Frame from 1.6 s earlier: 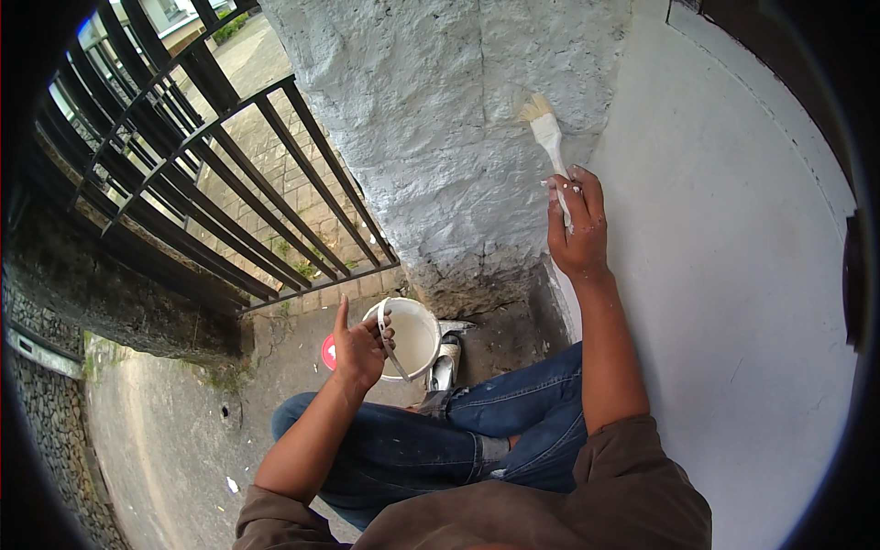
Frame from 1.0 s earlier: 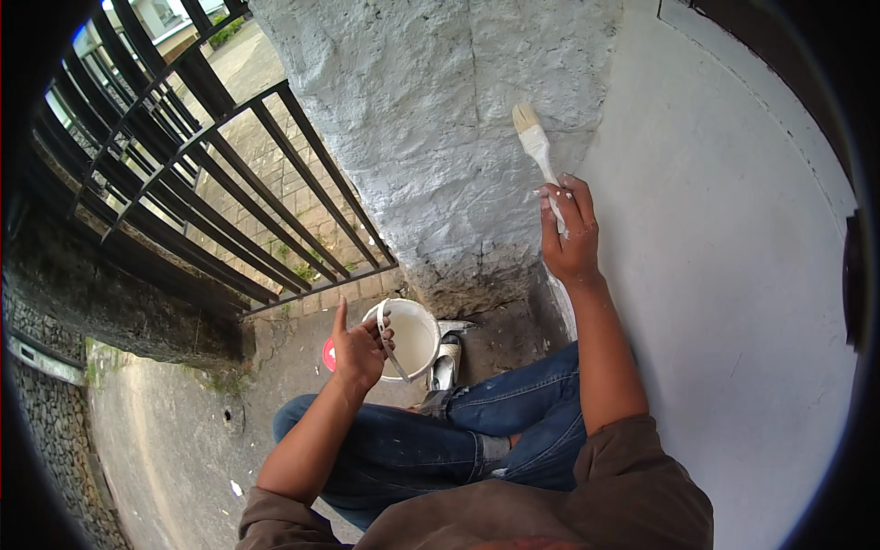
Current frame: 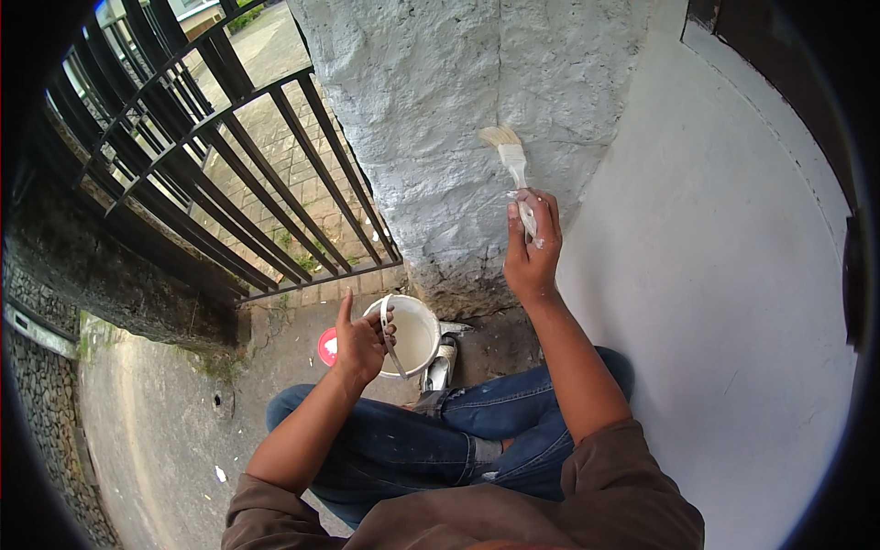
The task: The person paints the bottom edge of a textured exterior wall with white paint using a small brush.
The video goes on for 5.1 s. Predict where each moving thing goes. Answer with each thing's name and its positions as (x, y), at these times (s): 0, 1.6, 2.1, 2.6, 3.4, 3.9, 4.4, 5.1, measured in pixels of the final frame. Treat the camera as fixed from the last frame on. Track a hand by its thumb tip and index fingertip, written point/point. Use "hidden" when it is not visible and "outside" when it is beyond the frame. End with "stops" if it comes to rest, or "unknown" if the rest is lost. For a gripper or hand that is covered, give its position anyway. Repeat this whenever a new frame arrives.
small white paintbrush: (517, 172) (530, 170) (526, 178) (447, 288) (459, 279) (508, 173) (489, 176) (511, 166)
white paint bucket: (403, 334) (401, 334) (402, 336) (393, 324) (405, 332) (378, 322) (402, 330) (388, 327)
left hand: (347, 291)/(395, 308) (346, 291)/(396, 305) (348, 292)/(401, 309) (324, 279)/(392, 290) (328, 281)/(400, 295) (329, 281)/(384, 296) (337, 282)/(398, 299) (328, 282)/(388, 296)
right hand: (516, 209)/(518, 193) (527, 217)/(526, 198) (528, 223)/(526, 206) (460, 295)/(455, 279) (474, 277)/(470, 266) (524, 206)/(522, 183) (491, 215)/(488, 187) (516, 213)/(513, 183)

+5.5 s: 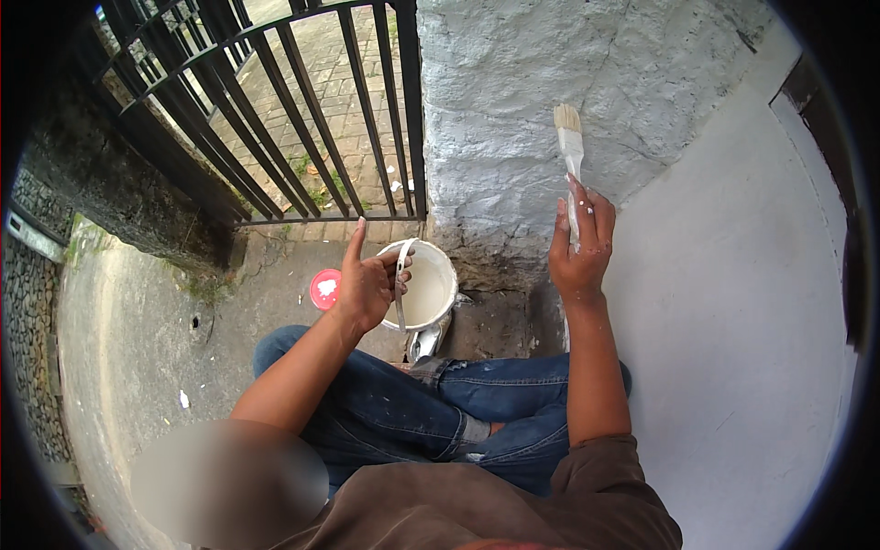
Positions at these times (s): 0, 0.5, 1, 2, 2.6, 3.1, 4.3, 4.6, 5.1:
small white paintbrush: (573, 159) (577, 158) (573, 161) (578, 165) (541, 169) (551, 165) (560, 142) (553, 142) (567, 143)
right hand: (565, 208)/(570, 177) (567, 205)/(573, 175) (562, 206)/(568, 175) (566, 214)/(575, 186) (532, 221)/(534, 193) (541, 211)/(549, 180) (550, 191)/(560, 160) (542, 192)/(550, 161) (547, 188)/(558, 156)

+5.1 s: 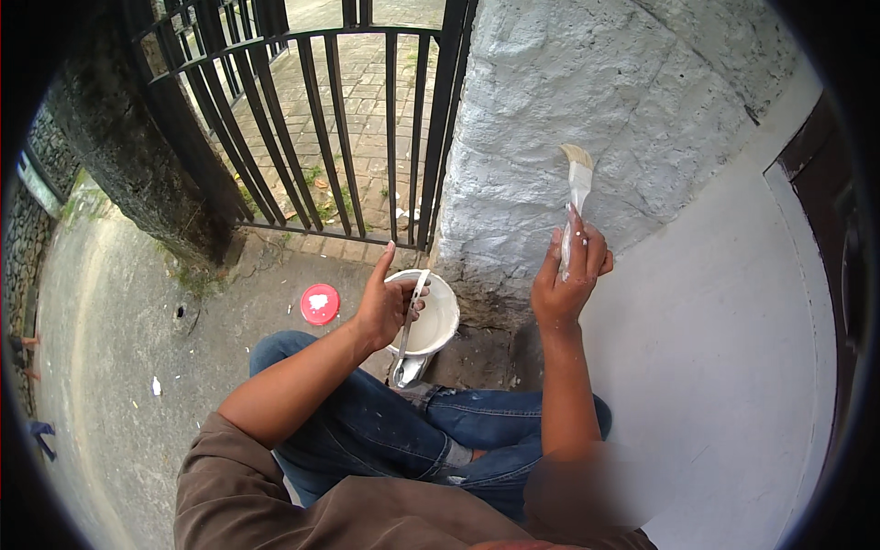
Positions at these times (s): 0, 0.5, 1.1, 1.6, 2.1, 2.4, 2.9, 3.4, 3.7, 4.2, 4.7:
small white paintbrush: (577, 197) (561, 195) (550, 188) (581, 196) (579, 219) (528, 281) (448, 319) (433, 329) (436, 331) (433, 315) (520, 226)
white paint bucket: (419, 312) (416, 312) (403, 316) (402, 320) (408, 318) (414, 312) (420, 304) (439, 325) (425, 322) (402, 300) (426, 288)
left hand: (387, 245)/(432, 284) (385, 247)/(429, 283) (384, 249)/(427, 286) (397, 242)/(427, 288) (401, 245)/(434, 290) (401, 241)/(441, 281) (395, 244)/(440, 281) (426, 269)/(461, 312) (419, 265)/(442, 298) (391, 246)/(421, 275) (360, 230)/(441, 254)
right hand: (554, 235)/(568, 208) (547, 237)/(558, 210) (543, 230)/(551, 205) (575, 234)/(581, 214) (574, 252)/(582, 232) (543, 284)/(538, 277) (453, 323)/(452, 313) (435, 345)/(437, 338) (440, 338)/(441, 333) (436, 322)/(433, 313) (525, 265)/(524, 243)

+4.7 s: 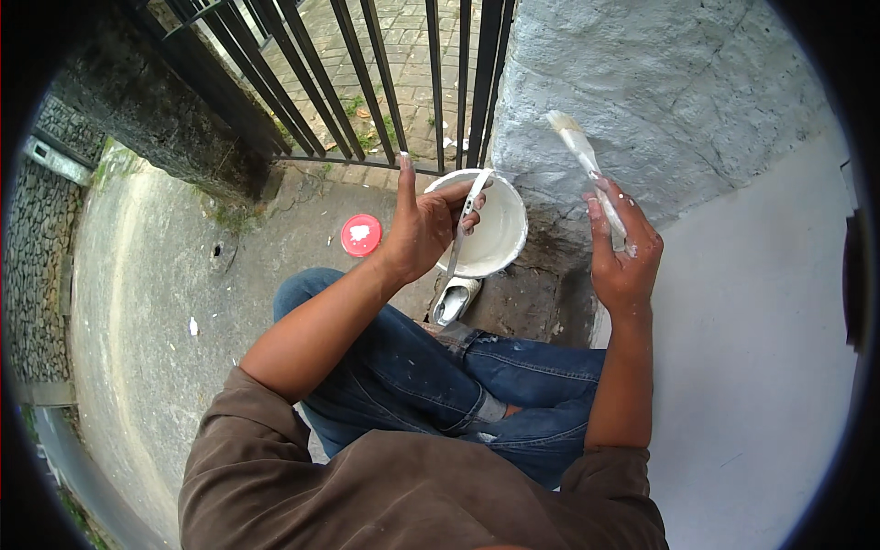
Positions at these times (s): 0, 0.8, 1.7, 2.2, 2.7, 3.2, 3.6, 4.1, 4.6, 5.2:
small white paintbrush: (588, 162) (571, 171) (553, 141) (528, 149) (555, 141) (532, 126) (529, 117) (517, 156) (509, 146) (523, 147)
white paint bucket: (474, 224) (475, 240) (462, 242) (465, 241) (461, 246) (457, 243) (451, 241) (446, 238) stops
left hand: (399, 155)/(493, 186) (416, 166)/(505, 205) (418, 165)/(502, 209) (422, 169)/(504, 211) (430, 170)/(507, 220) (422, 167)/(504, 213) (414, 164)/(496, 209) (397, 165)/(478, 209) stops
right hand: (591, 208)/(591, 182) (573, 201)/(574, 178) (552, 189)/(550, 159) (538, 192)/(535, 165) (558, 186)/(557, 158) (532, 174)/(532, 144) (529, 153)/(529, 124) (524, 192)/(523, 161) (510, 185)/(516, 155) (518, 179)/(526, 155)

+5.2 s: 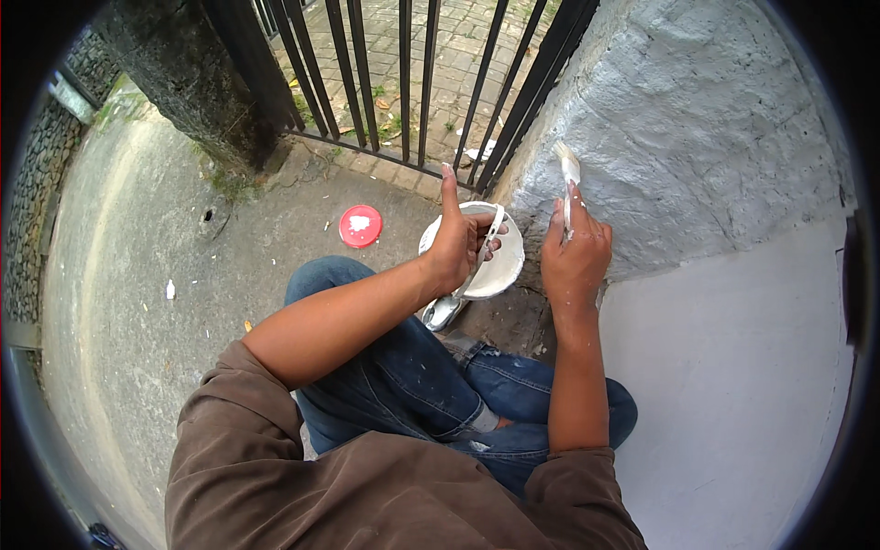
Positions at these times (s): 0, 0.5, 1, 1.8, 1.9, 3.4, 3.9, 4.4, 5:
small white paintbrush: (571, 180) (571, 221) (615, 204) (593, 221) (608, 220) (604, 233) (575, 232) (563, 228) (549, 224)
white paint bucket: (474, 250) (485, 252) (485, 257) (489, 259) stops
left hand: (442, 171)/(514, 222) (439, 172)/(510, 225) (445, 173)/(510, 229) (450, 176)/(508, 235) (451, 176)/(509, 235) (459, 181)/(511, 242) stops
right hand: (560, 209)/(571, 188) (577, 235)/(582, 224) (613, 222)/(624, 205) (594, 238)/(600, 224) (607, 238)/(614, 225) (624, 238)/(613, 237) (571, 241)/(573, 231) (558, 236)/(552, 231) (542, 235)/(541, 225)

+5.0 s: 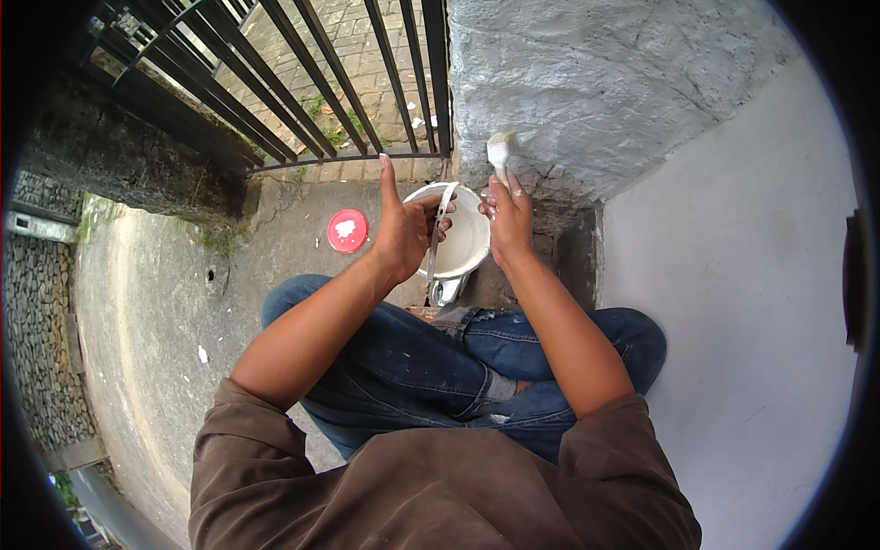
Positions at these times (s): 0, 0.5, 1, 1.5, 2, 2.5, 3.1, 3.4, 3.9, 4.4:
small white paintbrush: (499, 164) (505, 165) (503, 158) (503, 165) (476, 163) (517, 116) (517, 126) (517, 124) (512, 127) (510, 154)
right hand: (495, 178)/(492, 168) (506, 177)/(501, 169) (496, 189)/(511, 167) (503, 190)/(514, 167) (480, 187)/(490, 160) (520, 165)/(530, 125) (520, 163)/(530, 125) (518, 162)/(531, 123) (527, 171)/(527, 131) (524, 190)/(522, 157)

